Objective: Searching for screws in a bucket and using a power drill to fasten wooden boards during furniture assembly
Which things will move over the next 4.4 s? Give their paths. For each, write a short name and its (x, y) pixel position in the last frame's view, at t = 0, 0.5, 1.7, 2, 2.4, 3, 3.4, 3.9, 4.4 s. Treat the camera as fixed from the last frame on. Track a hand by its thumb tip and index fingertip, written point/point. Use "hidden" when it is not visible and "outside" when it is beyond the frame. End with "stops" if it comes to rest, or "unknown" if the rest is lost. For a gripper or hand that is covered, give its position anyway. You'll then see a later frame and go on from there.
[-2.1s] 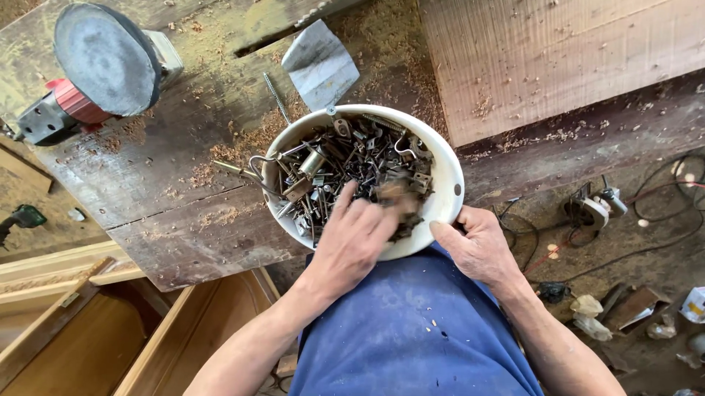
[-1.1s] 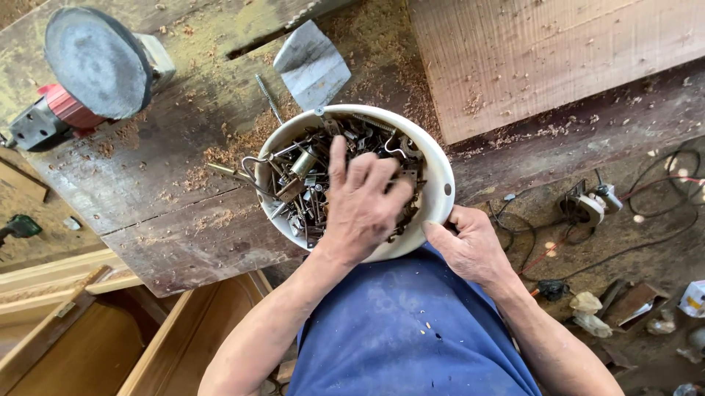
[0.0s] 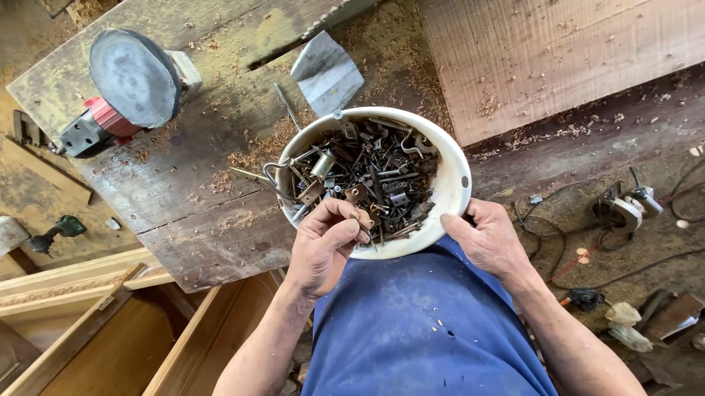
handful of dark screws: hidden hidden hidden hidden hidden hidden hidden (498, 222) (469, 237)
left hand: (357, 225)/(353, 217) (366, 235)/(363, 222) (369, 267)/(375, 262) (397, 218)/(407, 218) (409, 173)/(410, 181) (417, 179)/(426, 181) (409, 182)/(424, 178) (448, 203)/(446, 207) (456, 225)/(463, 217)
right hand: (441, 212)/(440, 221) (445, 202)/(449, 213) (502, 216)/(498, 214) (466, 192)/(469, 204) (468, 190)/(475, 207) (489, 192)/(491, 210) (492, 193)/(493, 209) (515, 202)/(477, 198) (478, 218)/(443, 215)

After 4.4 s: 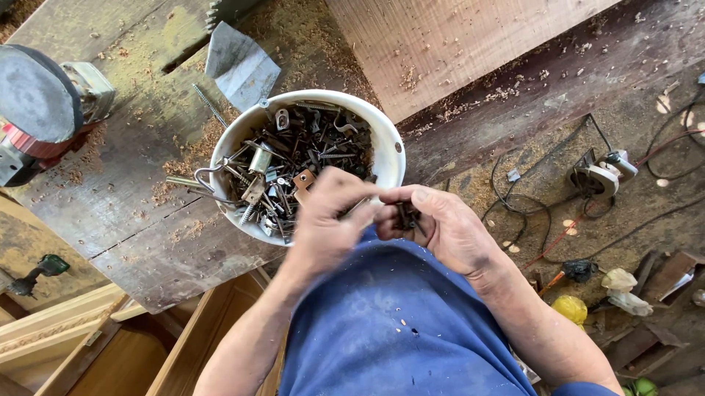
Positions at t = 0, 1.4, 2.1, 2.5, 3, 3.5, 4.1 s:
left hand: (384, 203)/(387, 193) (364, 215)/(365, 205) (323, 215)/(327, 206) (369, 227)/(373, 222) (383, 233)/(387, 233) (320, 228)/(329, 232) (352, 183)/(367, 173)
right hand: (411, 194)/(379, 196) (417, 201)/(384, 192) (423, 187)/(380, 185) (420, 189)/(379, 185) (402, 209)/(370, 208) (392, 204)/(388, 225) (404, 169)/(421, 200)

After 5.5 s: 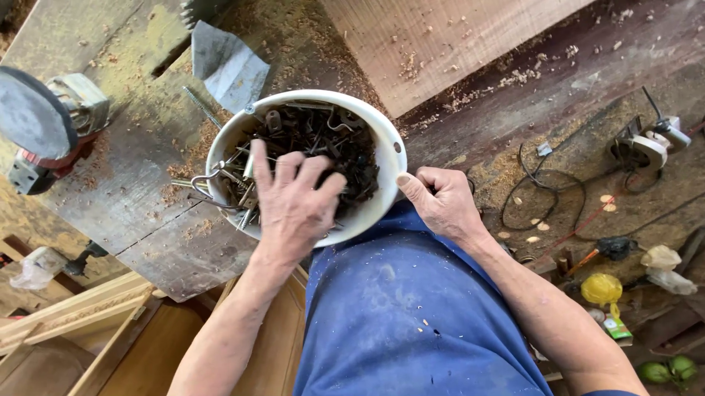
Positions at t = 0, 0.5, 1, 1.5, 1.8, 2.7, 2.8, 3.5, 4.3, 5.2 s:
left hand: (325, 185)/(334, 185) (298, 189)/(307, 197) (306, 202)/(315, 207) (289, 155)/(299, 145) (334, 135)/(313, 110) (355, 194)/(348, 185) (334, 208)/(333, 211) (273, 182)/(284, 188) (328, 207)/(338, 207) (310, 206)/(312, 209)

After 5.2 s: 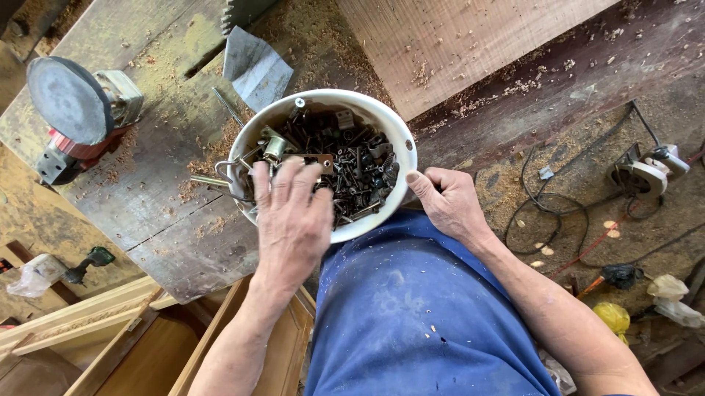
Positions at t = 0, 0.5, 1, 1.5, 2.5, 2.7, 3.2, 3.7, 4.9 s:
left hand: (324, 198)/(326, 200) (347, 203)/(357, 198) (331, 208)/(341, 198) (351, 201)/(358, 193) (293, 216)/(305, 208) (292, 215)/(301, 204) (354, 205)/(357, 196) (322, 168)/(326, 161) (382, 161)/(322, 138)

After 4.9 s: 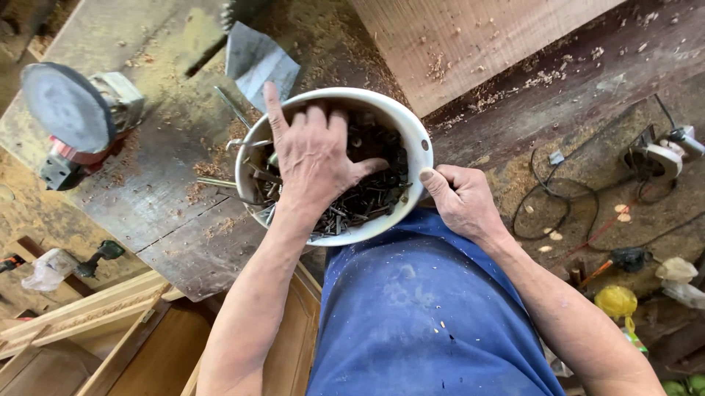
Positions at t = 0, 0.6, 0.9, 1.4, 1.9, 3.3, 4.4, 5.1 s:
left hand: (394, 161)/(331, 139) (363, 182)/(360, 149) (356, 192)/(351, 184) (340, 193)/(352, 192) (346, 215)/(348, 205) (351, 206)/(347, 212) (317, 239)/(333, 240) (339, 248)/(351, 236)
right hand: (424, 173)/(453, 198) (425, 166)/(428, 195) (424, 170)/(433, 200) (425, 168)/(438, 200) (425, 168)/(436, 199) (425, 166)/(427, 193) (372, 216)/(393, 256) (352, 229)/(362, 253)

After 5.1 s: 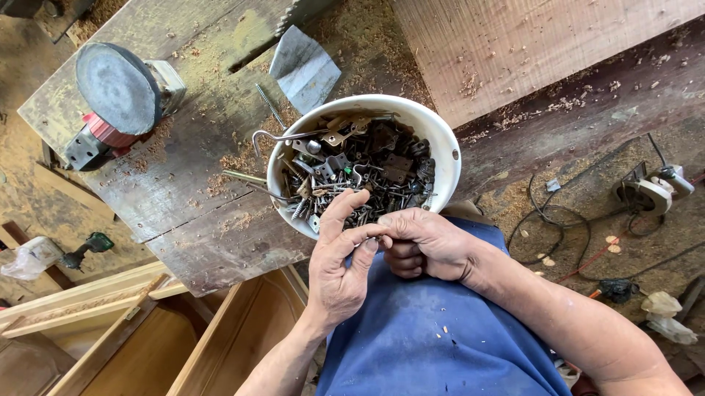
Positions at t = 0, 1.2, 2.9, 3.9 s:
handful of dark screws: hidden (364, 265) outside outside
left hand: (374, 238)/(386, 226) (297, 291)/(296, 283) (67, 364)/(54, 356) (0, 288)/(5, 281)
right hand: (379, 224)/(387, 248) (366, 237)/(331, 252) outside outside

